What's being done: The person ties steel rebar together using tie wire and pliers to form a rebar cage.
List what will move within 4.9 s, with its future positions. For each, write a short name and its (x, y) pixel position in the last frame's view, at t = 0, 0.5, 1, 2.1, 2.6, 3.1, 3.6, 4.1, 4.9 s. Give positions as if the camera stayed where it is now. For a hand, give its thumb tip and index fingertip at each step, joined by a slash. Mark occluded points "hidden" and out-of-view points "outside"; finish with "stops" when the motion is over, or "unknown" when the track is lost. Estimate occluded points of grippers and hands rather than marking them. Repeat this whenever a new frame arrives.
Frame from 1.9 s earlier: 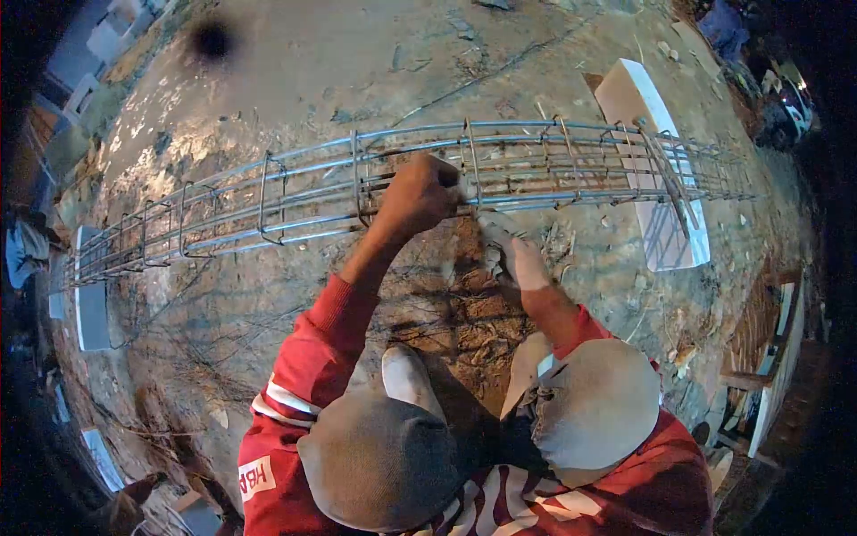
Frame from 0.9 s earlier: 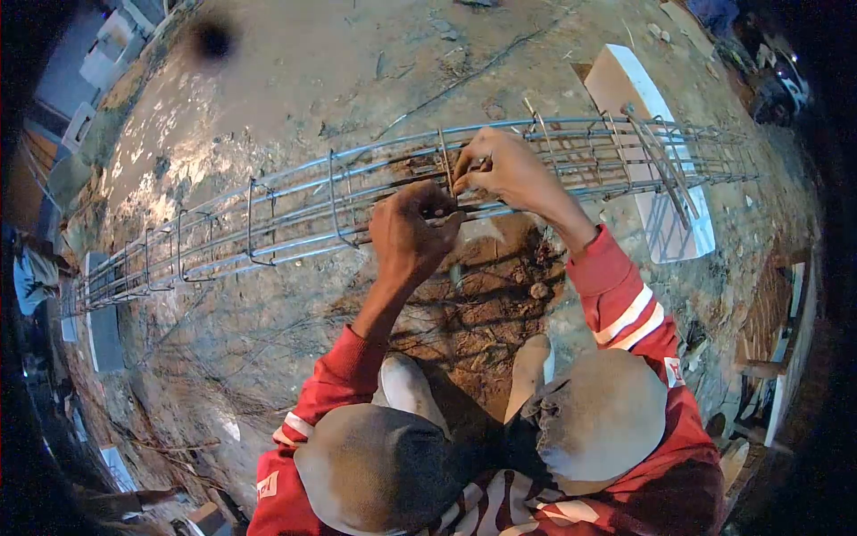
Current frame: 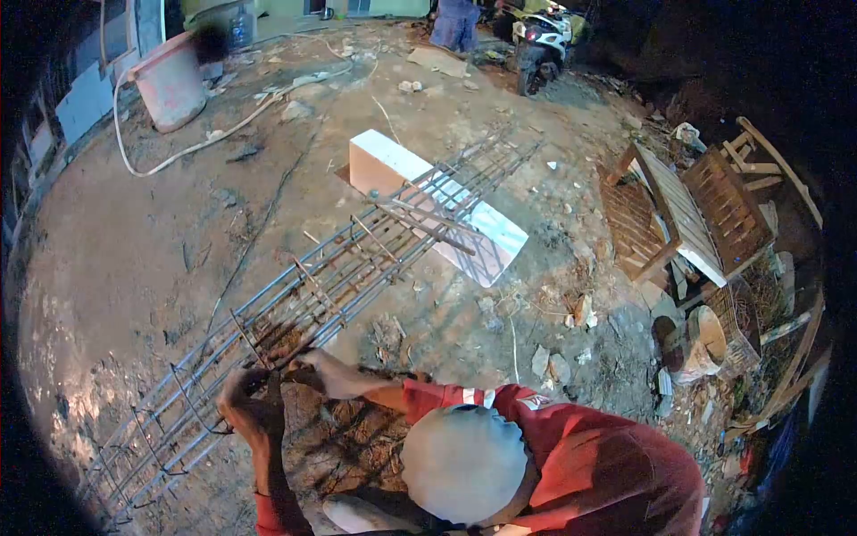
steel pliers: (418, 221) (418, 221) (418, 221) (418, 221) (418, 221) (410, 204) (318, 351) (316, 368) (365, 389)
piece of tie wire: (279, 366) (276, 373) (274, 381) (274, 377) (273, 377) (273, 377) (273, 377) (273, 377) (303, 358)
left hand: (270, 375)/(260, 374) (270, 382)/(250, 377) (286, 397)/(266, 384) (283, 396)/(236, 372) (271, 356)/(250, 319) (285, 369)/(247, 321) (289, 372)/(245, 322) (286, 368)/(248, 321) (290, 376)/(248, 322)
right hand: (297, 379)/(281, 367) (308, 371)/(307, 363) (279, 399)/(284, 383) (280, 382)/(287, 375) (404, 237)/(410, 216) (429, 222)/(419, 206) (366, 348)/(345, 352) (351, 364)/(338, 368) (368, 404)/(363, 391)

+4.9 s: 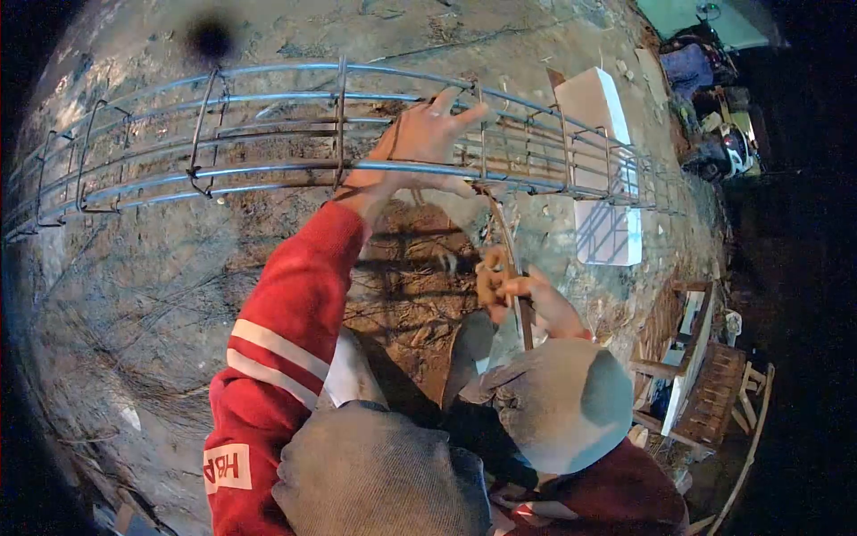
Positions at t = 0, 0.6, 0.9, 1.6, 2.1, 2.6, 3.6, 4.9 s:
steel pliers: (512, 261) (503, 259) (510, 237) (498, 241) (483, 245) (501, 249) (504, 248) (631, 176)
left hand: (461, 189)/(483, 108) (446, 156)/(483, 110) (444, 138)/(487, 115) (443, 138)/(482, 111) (442, 139)/(485, 113) (447, 148)/(483, 112) (446, 149)/(482, 112) (315, 275)/(320, 249)
right hand: (505, 276)/(504, 261) (508, 303)/(503, 281) (528, 278)/(526, 240) (487, 271)/(494, 261) (460, 264)/(471, 267) (501, 311)/(481, 281) (489, 289)/(516, 294) (622, 195)/(624, 175)

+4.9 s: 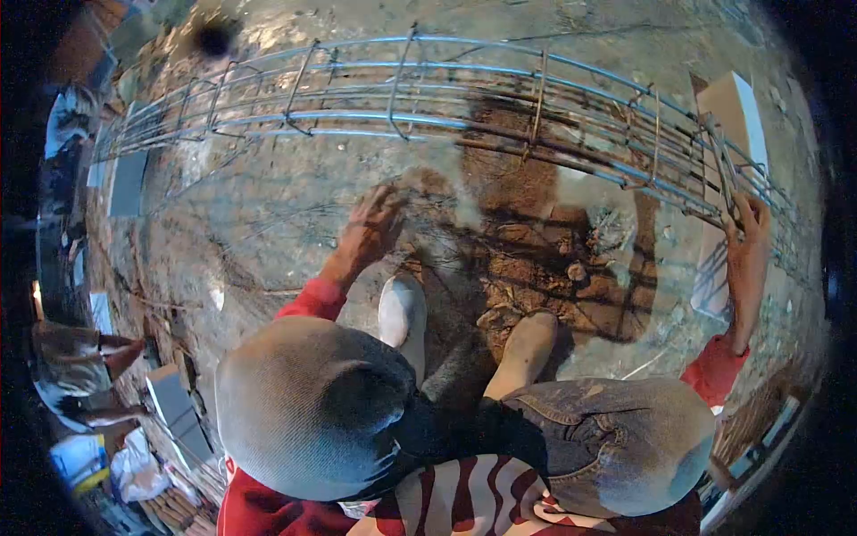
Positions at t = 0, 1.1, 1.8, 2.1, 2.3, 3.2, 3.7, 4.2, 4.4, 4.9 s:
steel pliers: (724, 172) hidden hidden hidden hidden (729, 196) stops
piece of tie wire: hidden hidden hidden hidden hidden (595, 108) (446, 156) (412, 137) (409, 141) (409, 130)
left hand: (398, 222)/(405, 199) (49, 126)/(59, 124) unknown

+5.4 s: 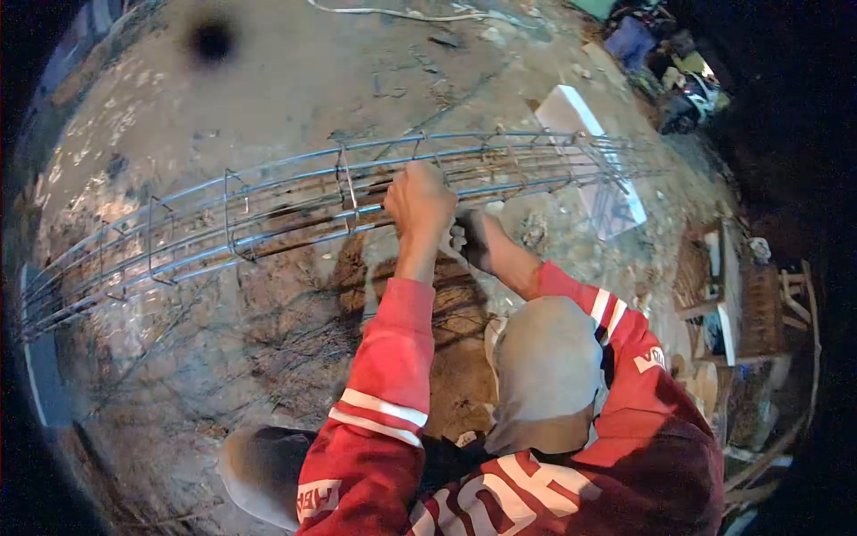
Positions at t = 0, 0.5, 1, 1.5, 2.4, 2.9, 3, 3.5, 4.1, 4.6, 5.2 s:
piece of tie wire: (453, 212) (455, 181) (447, 196) (457, 200) (463, 212) (450, 221) (455, 216) (464, 215) (465, 219) (468, 231) (449, 204)
left hand: (444, 188)/(431, 185) (445, 193)/(439, 181) (473, 200)/(447, 179) (448, 195)/(437, 194) (443, 210)/(423, 192) (453, 198)/(445, 187) (455, 197)/(447, 189) (449, 221)/(448, 194) (459, 193)/(449, 196) (441, 187)/(462, 195) (461, 196)/(455, 208)
right hand: (456, 209)/(453, 212) (460, 173)/(463, 167) (441, 183)/(432, 184) (482, 228)/(463, 203) (506, 266)/(502, 245) (476, 291)/(464, 267) (466, 244)/(460, 225) (483, 236)/(479, 227) (484, 251)/(480, 237) (480, 263)/(479, 260) (590, 162)/(592, 149)

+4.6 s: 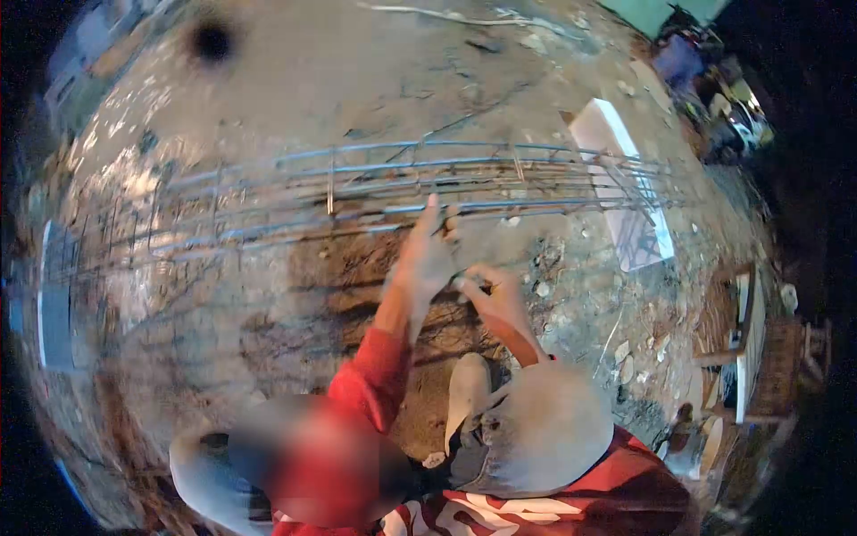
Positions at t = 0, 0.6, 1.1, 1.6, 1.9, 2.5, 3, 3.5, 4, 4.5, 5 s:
steel pliers: (620, 182) (622, 176) (517, 215) (491, 209) (485, 208) (484, 247) (478, 245) (495, 278) (489, 267) (513, 264) (514, 273)
piece of tie wire: (451, 248) (435, 217) (424, 220) (441, 210) (445, 208) (439, 213) (437, 217) (455, 216) (454, 221) (473, 217) (467, 215)
left hand: (426, 198)/(453, 208) (448, 209)/(444, 221) (423, 218)/(416, 214) (437, 223)/(435, 213) (439, 227)/(438, 210) (442, 233)/(432, 211) (395, 218)/(401, 211) (478, 207)/(496, 207) (469, 205)/(487, 209) (471, 201)/(479, 213) (467, 202)/(478, 215)
right hand: (459, 285)/(461, 281) (616, 185)/(619, 170) (545, 237)/(526, 216) (516, 225)/(509, 208) (517, 225)/(508, 213) (483, 264)/(490, 237) (467, 264)/(479, 246) (469, 285)/(474, 270) (487, 303)/(488, 295) (525, 299)/(527, 286) (528, 308)/(526, 307)

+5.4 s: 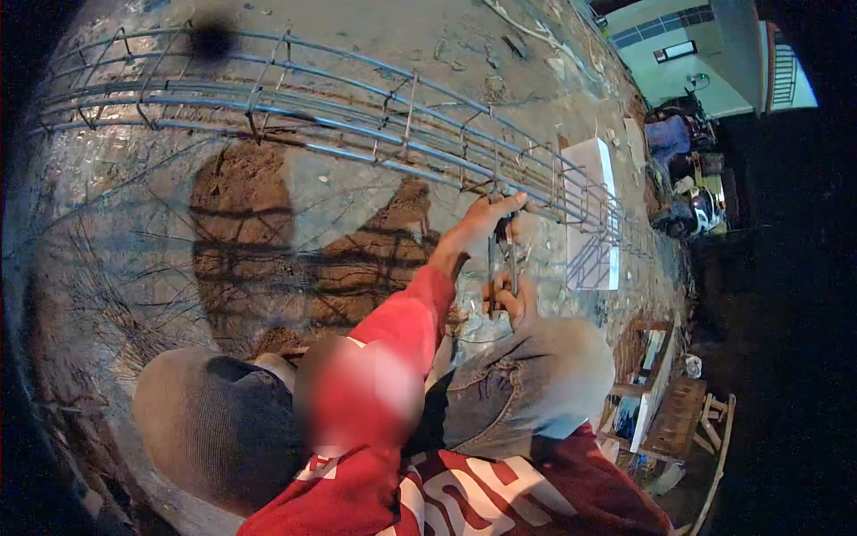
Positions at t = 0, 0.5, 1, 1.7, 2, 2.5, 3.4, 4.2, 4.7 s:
steel pliers: (503, 261) (505, 259) (506, 266) (513, 274) (507, 264) (491, 317) (492, 290) (597, 328) (695, 227)
left hand: (522, 197)/(528, 210) (522, 196)/(531, 208) (506, 197)/(493, 206) (507, 187)/(508, 208) (518, 196)/(522, 209) (537, 250)/(529, 235) (594, 202)/(576, 211) (734, 168)/(696, 160) unknown
right hand: (497, 294)/(499, 289) (498, 299)/(502, 305) (494, 285)/(509, 285) (507, 295)/(517, 290) (496, 294)/(488, 295) (458, 296)/(447, 291) (401, 290)/(388, 292) (612, 350)/(610, 358) (680, 231)/(668, 235)

